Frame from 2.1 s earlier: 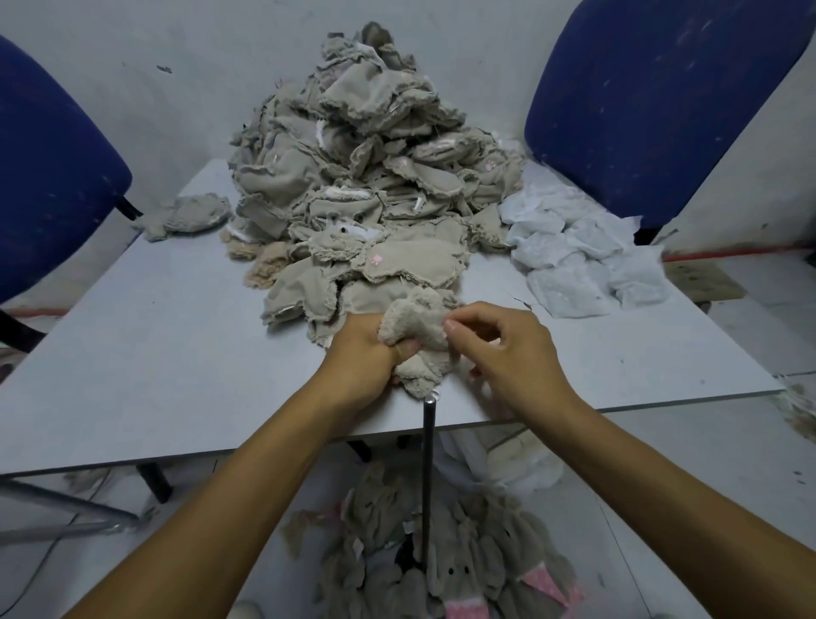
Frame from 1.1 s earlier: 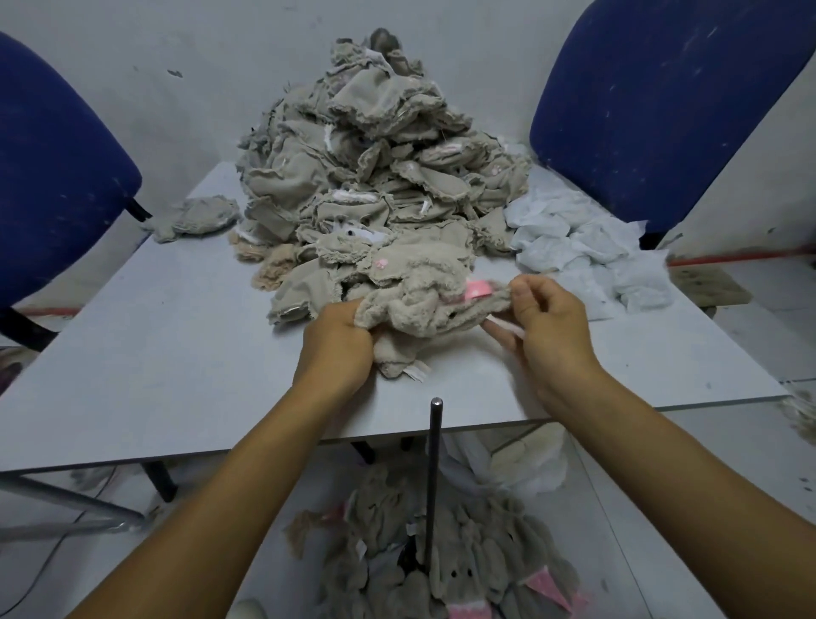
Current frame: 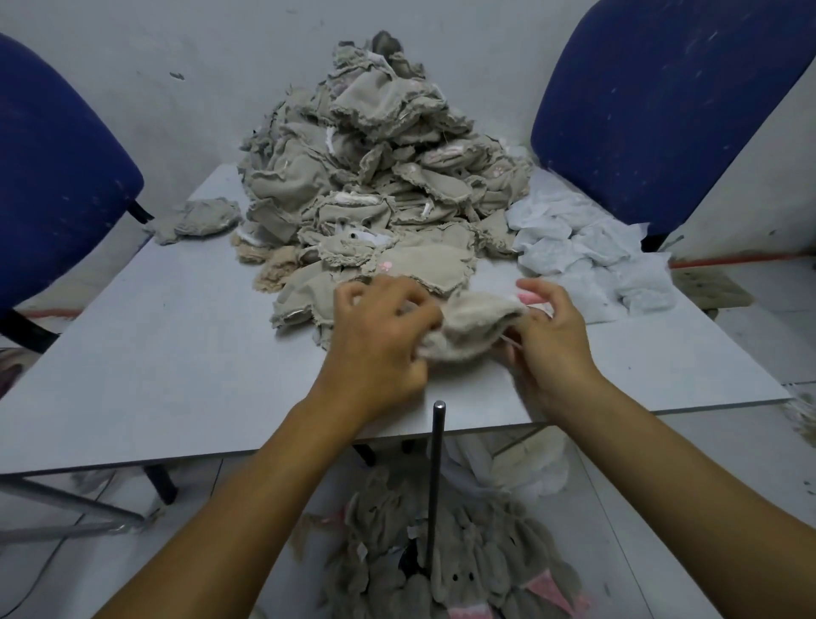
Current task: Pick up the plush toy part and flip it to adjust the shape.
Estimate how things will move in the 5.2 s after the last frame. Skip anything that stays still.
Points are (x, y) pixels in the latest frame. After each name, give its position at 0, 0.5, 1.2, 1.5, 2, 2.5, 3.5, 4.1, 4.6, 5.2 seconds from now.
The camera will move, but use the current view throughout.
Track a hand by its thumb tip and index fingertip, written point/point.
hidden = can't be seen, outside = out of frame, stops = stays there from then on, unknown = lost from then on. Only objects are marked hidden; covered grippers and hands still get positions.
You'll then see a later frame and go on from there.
grey plush elephant with pink hat: (459, 325) (432, 301) (445, 340) (434, 328) (426, 314) (452, 303) (431, 437) (449, 450) (438, 452) (440, 459)
left hand: (415, 343)/(434, 317) (440, 338)/(447, 306) (430, 281)/(441, 299) (396, 271)/(391, 261) (425, 303)/(421, 267) (404, 309)/(402, 286) (437, 468)/(413, 427) (436, 468)/(403, 434) (426, 406)/(431, 397) (433, 414)/(414, 437)
right hand: (503, 305)/(512, 281) (466, 294)/(481, 246) (489, 272)/(425, 286) (456, 357)/(433, 285) (446, 315)/(455, 265) (479, 312)/(501, 265) (449, 460)/(452, 431) (443, 448)/(456, 451) (446, 437)/(438, 434) (445, 438)/(475, 457)

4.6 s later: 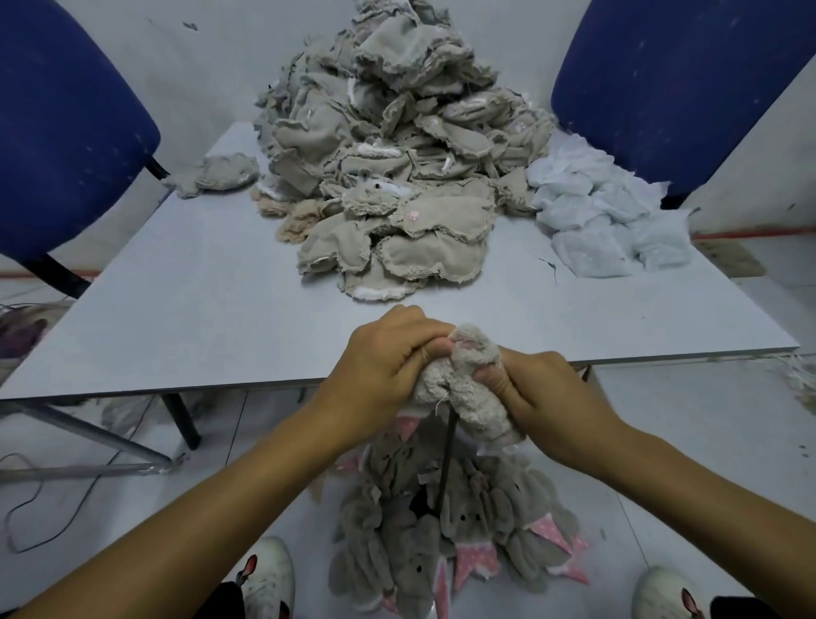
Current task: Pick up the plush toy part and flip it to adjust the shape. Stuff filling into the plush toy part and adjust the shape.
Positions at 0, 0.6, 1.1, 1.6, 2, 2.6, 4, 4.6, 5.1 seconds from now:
grey plush elephant with pink hat: (462, 380) (464, 386) (470, 379) (467, 355) (462, 375) (450, 373) (444, 381) (450, 347) (457, 312)
left hand: (453, 336)/(455, 332) (459, 343)/(440, 365) (474, 361)/(477, 339) (461, 365)/(451, 326) (471, 374)/(470, 347) (470, 387)/(478, 343) (421, 398)/(420, 375) (472, 347)/(445, 337) (471, 293)/(449, 287)
right hand: (471, 365)/(460, 369) (469, 369)/(496, 387) (480, 363)/(481, 347) (451, 332)/(482, 282) (459, 376)/(475, 315) (448, 395)/(473, 296) (472, 382)/(480, 358) (490, 350)/(494, 336) (497, 296)/(506, 263)

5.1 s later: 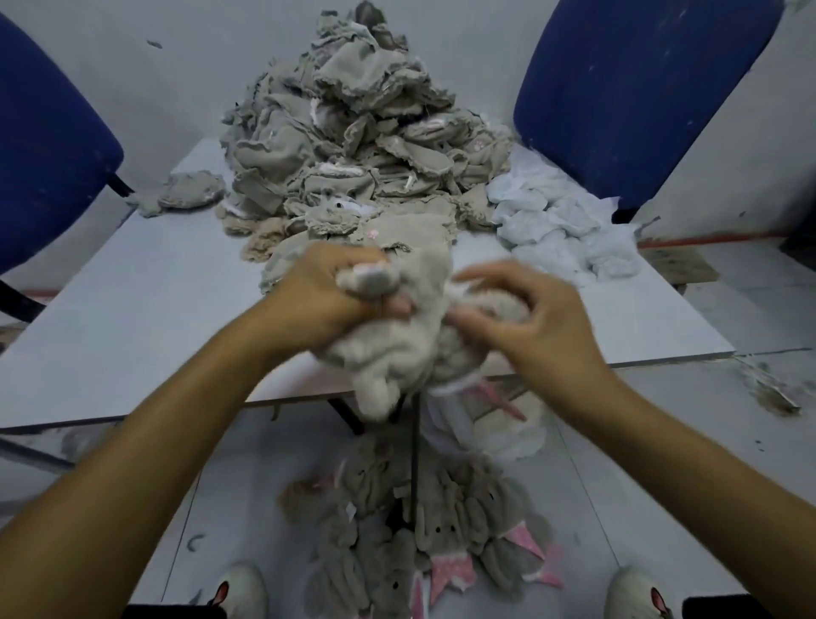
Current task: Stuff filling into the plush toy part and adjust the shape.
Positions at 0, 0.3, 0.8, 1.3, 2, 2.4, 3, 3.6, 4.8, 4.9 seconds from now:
grey plush elephant with pink hat: (408, 332) (442, 311) (466, 316) (463, 316) (435, 335) (441, 340) (443, 338) (442, 338) (450, 323) (446, 323)
white filling pouch: (551, 258) (551, 258) (540, 262) (516, 275) (473, 298) (470, 296) (475, 306) (477, 309) (445, 327) (439, 320)
left hand: (420, 312)/(400, 307) (405, 287)/(420, 255) (455, 302)/(460, 298) (443, 282)/(440, 283) (435, 298)/(443, 307) (440, 298)/(445, 307) (441, 296)/(448, 294) (443, 286)/(447, 284) (433, 312)/(457, 270) (418, 306)/(441, 267)
right hand: (446, 315)/(452, 283) (481, 289)/(476, 260) (527, 299)/(522, 245) (501, 280)/(523, 272) (448, 287)/(473, 246) (456, 304)/(452, 268) (467, 321)/(464, 287) (460, 313)/(467, 279) (455, 316)/(453, 282) (449, 320)/(444, 297)

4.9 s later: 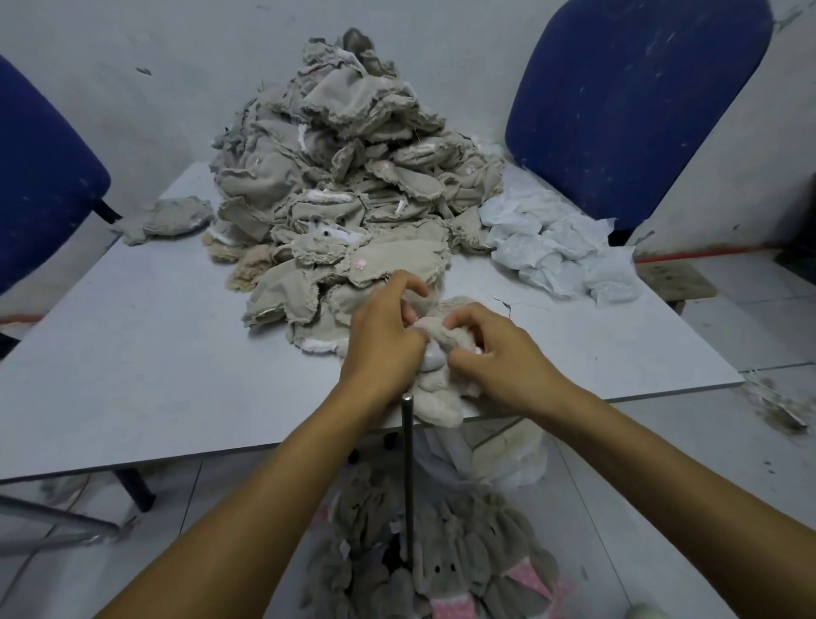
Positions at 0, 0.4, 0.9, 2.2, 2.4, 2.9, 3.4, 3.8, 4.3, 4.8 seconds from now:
grey plush elephant with pink hat: (440, 357) (443, 360) (428, 341) (420, 347) (423, 349) (423, 349) (420, 340) (415, 346) (411, 327) (447, 358)
left hand: (410, 339)/(433, 299) (455, 349)/(472, 310) (403, 317)/(418, 292) (413, 307)/(425, 281) (420, 307)/(433, 275) (408, 305)/(433, 283) (415, 293)/(419, 279) (421, 303)/(402, 280) (418, 297)/(406, 241) (435, 325)/(447, 297)
right hand: (443, 354)/(437, 330) (446, 340)/(448, 308) (425, 349)/(447, 286) (436, 332)/(421, 301) (437, 331)/(420, 299) (437, 330)/(414, 300) (434, 321)/(410, 284) (438, 330)/(408, 280) (438, 293)/(411, 242) (444, 289)/(423, 230)

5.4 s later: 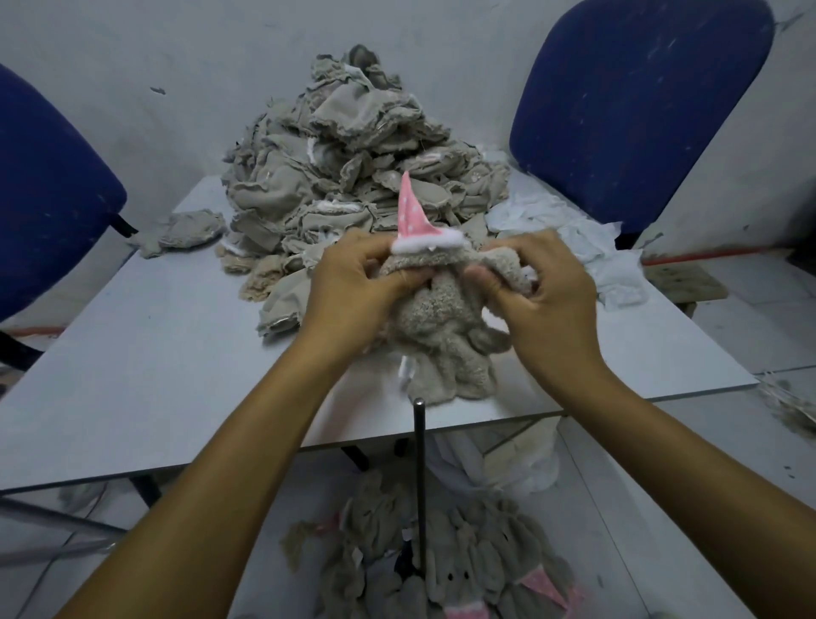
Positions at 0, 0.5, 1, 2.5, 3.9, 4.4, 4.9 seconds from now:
grey plush elephant with pink hat: (440, 313) (455, 306) (450, 305) (448, 334) (448, 557) stops
inside-out grey plush toy skin: hidden hidden hidden hidden (458, 275) (432, 329) (454, 345)
left hand: (424, 268)/(423, 231) (462, 304)/(449, 263) (455, 258)/(427, 255) (424, 275)/(436, 276) (428, 274)/(429, 266) (397, 279)/(406, 268) (453, 346)/(448, 326)
right hand: (471, 262)/(481, 255) (486, 287)/(481, 269) (498, 267)/(492, 255) (532, 231)/(490, 268) (483, 280)/(459, 279) (445, 348)/(442, 326) (451, 360)/(466, 342)

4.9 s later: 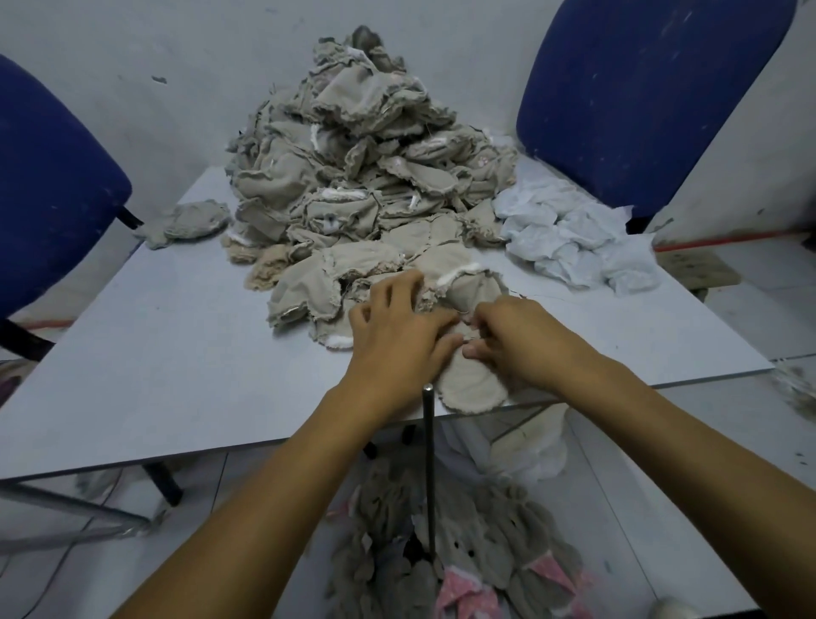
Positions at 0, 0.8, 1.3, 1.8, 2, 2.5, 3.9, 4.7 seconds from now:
inside-out grey plush toy skin: (462, 332) (443, 342) (425, 330) (431, 412) (435, 418) (436, 325) (423, 358) (435, 361)
left hand: (461, 333)/(456, 313) (447, 376)/(423, 354) (401, 323)/(387, 312) (422, 443)/(397, 437) (427, 451)/(395, 450) (426, 320)/(404, 326) (411, 319)/(394, 333) (434, 333)/(424, 340)
right hand: (459, 347)/(474, 329) (442, 337)/(462, 349) (440, 331)/(444, 314) (444, 433)/(449, 425) (447, 449)/(455, 428) (444, 322)/(459, 323) (425, 352)/(447, 361) (440, 352)/(440, 354)

